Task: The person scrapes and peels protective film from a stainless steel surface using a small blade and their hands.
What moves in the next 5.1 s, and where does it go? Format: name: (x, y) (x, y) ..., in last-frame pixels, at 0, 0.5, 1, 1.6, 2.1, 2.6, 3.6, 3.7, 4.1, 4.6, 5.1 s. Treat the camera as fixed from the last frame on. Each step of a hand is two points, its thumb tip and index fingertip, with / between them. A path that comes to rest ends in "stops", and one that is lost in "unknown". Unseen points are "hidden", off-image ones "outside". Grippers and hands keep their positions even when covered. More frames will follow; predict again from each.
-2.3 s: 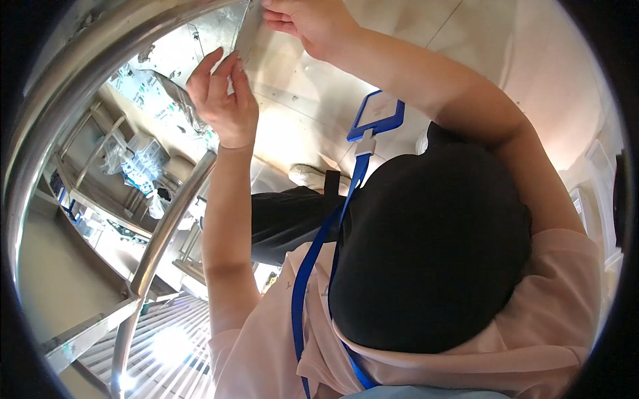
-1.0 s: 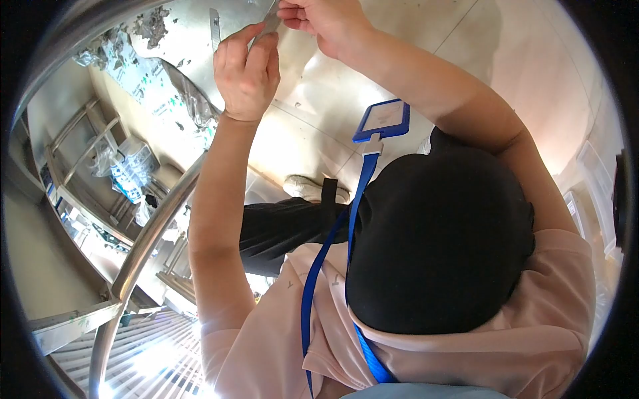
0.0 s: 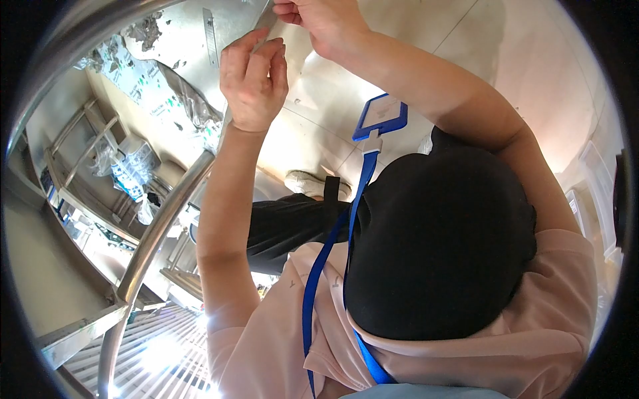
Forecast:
light blue printed protective film: (155, 92) (155, 92) (155, 92) (155, 92) (155, 92) (155, 92) (155, 92) (155, 92) (155, 92) (155, 92) (146, 121)
right hand: outside outside outside outside outside outside/(293, 7) outside outside (285, 18)/(280, 18) (236, 66)/(211, 37) (234, 74)/(205, 59)

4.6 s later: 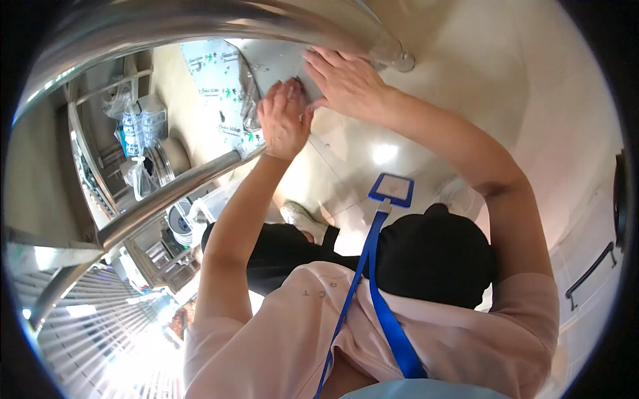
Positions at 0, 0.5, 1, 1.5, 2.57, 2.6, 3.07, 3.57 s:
light blue printed protective film: (225, 92) (212, 95) (219, 107) (237, 119) (238, 121) (238, 120) (236, 126) (235, 131)
left hand: (308, 108)/(299, 86) (240, 135)/(236, 138) (244, 140)/(245, 138) (256, 152)/(263, 140) (269, 132)/(265, 131) (271, 130)/(267, 131) (256, 128)/(261, 131) (259, 121)/(258, 125)
right hand: (316, 102)/(311, 67) (313, 108)/(298, 82) (269, 131)/(258, 127) (260, 127)/(259, 121) (249, 127)/(247, 123) (249, 127)/(247, 124) (243, 121)/(244, 117) (244, 113)/(247, 110)

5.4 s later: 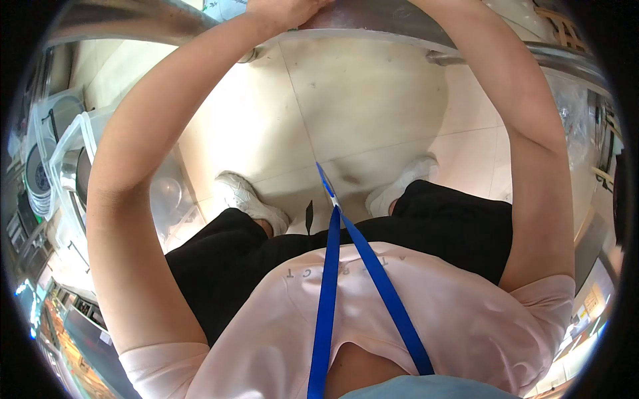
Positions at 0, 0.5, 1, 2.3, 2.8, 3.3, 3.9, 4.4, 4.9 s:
small steel snap-off blade: hidden hidden hidden hidden hidden (380, 34) (296, 36) (291, 26) (286, 30)
light blue printed protective film: hidden hidden outside hidden (272, 7) (222, 2) (289, 26) hidden hidden

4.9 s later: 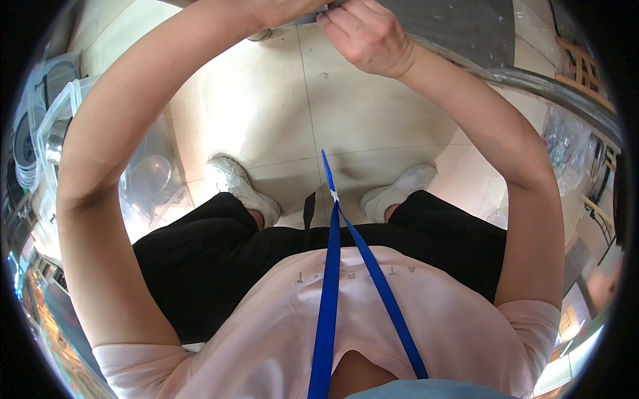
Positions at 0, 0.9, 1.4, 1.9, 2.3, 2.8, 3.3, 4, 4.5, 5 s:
small steel snap-off blade: (319, 14) hidden hidden hidden (404, 9) (365, 24) (305, 21) (298, 19) (294, 19) hidden
light blue printed protective film: hidden (318, 7) (316, 10) outside outside stops
left hand: outside (309, 1)/outside (310, 4)/outside outside (350, 25)/(346, 19) (370, 29)/(365, 46) (287, 20)/(307, 32) (291, 21)/(308, 27) (284, 19)/(304, 28) (327, 14)/(317, 5)
right hand: (336, 32)/(338, 26) (355, 3)/outside outside outside (422, 25)/(432, 6) (397, 35)/(387, 22) (354, 27)/(338, 18) (336, 26)/(329, 18) (330, 27)/(323, 17) outside

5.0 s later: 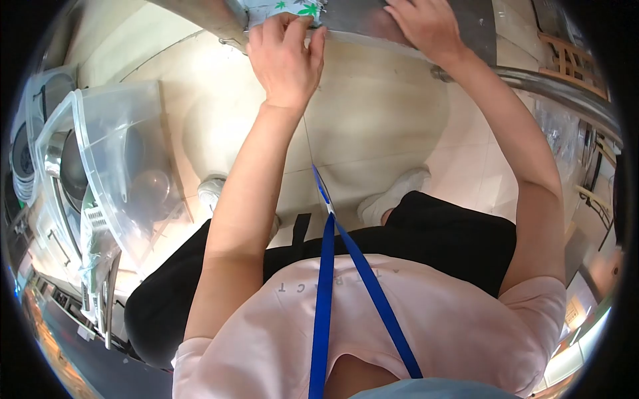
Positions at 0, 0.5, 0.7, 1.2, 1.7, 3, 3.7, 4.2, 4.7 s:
light blue printed protective film: (283, 10) (300, 4) (254, 1) outside outside outside outside outside outside
left hand: (320, 28)/(311, 20) (314, 20)/(312, 19) (307, 15)/(304, 18) (310, 19)/(306, 19) (302, 13)/(297, 17) (300, 9)/(294, 13) (329, 8)/outside outside outside
right hand: (397, 9)/outside (346, 19)/(353, 19) (324, 20)/(329, 16) (316, 14)/(318, 10) outside outside outside outside outside

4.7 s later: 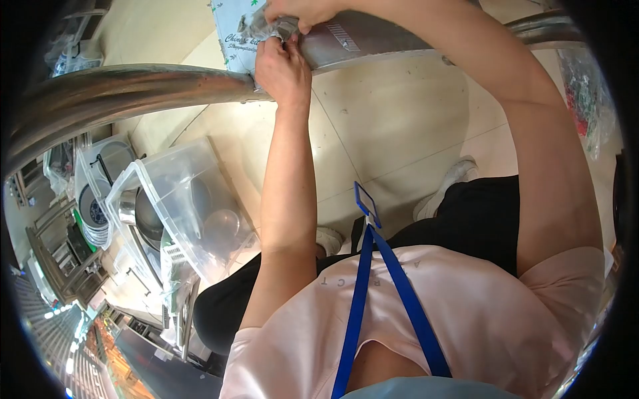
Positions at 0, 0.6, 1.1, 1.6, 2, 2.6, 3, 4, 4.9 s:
small steel snap-off blade: (340, 35) (340, 35) (329, 26) (356, 53) (338, 62) (309, 71) (287, 87) (275, 86) (283, 87)
light blue printed protective film: (245, 30) (244, 33) (248, 34) (261, 66) stops
left hand: (291, 40)/(285, 48) (277, 32)/(274, 44) (266, 38)/(262, 36) (326, 65)/(352, 68) (328, 63)/(333, 73) (302, 80)/(310, 86) (287, 91)/(293, 95) (273, 88)/(291, 92) (284, 83)/(299, 83)
right hand: (303, 27)/(283, 21) (285, 17)/(281, 16) (340, 51)/(342, 32) (394, 61)/(373, 52) (376, 66)/(357, 50) (324, 55)/(328, 46) (307, 75)/(300, 71) (300, 80)/(298, 77) (304, 68)/(299, 67)

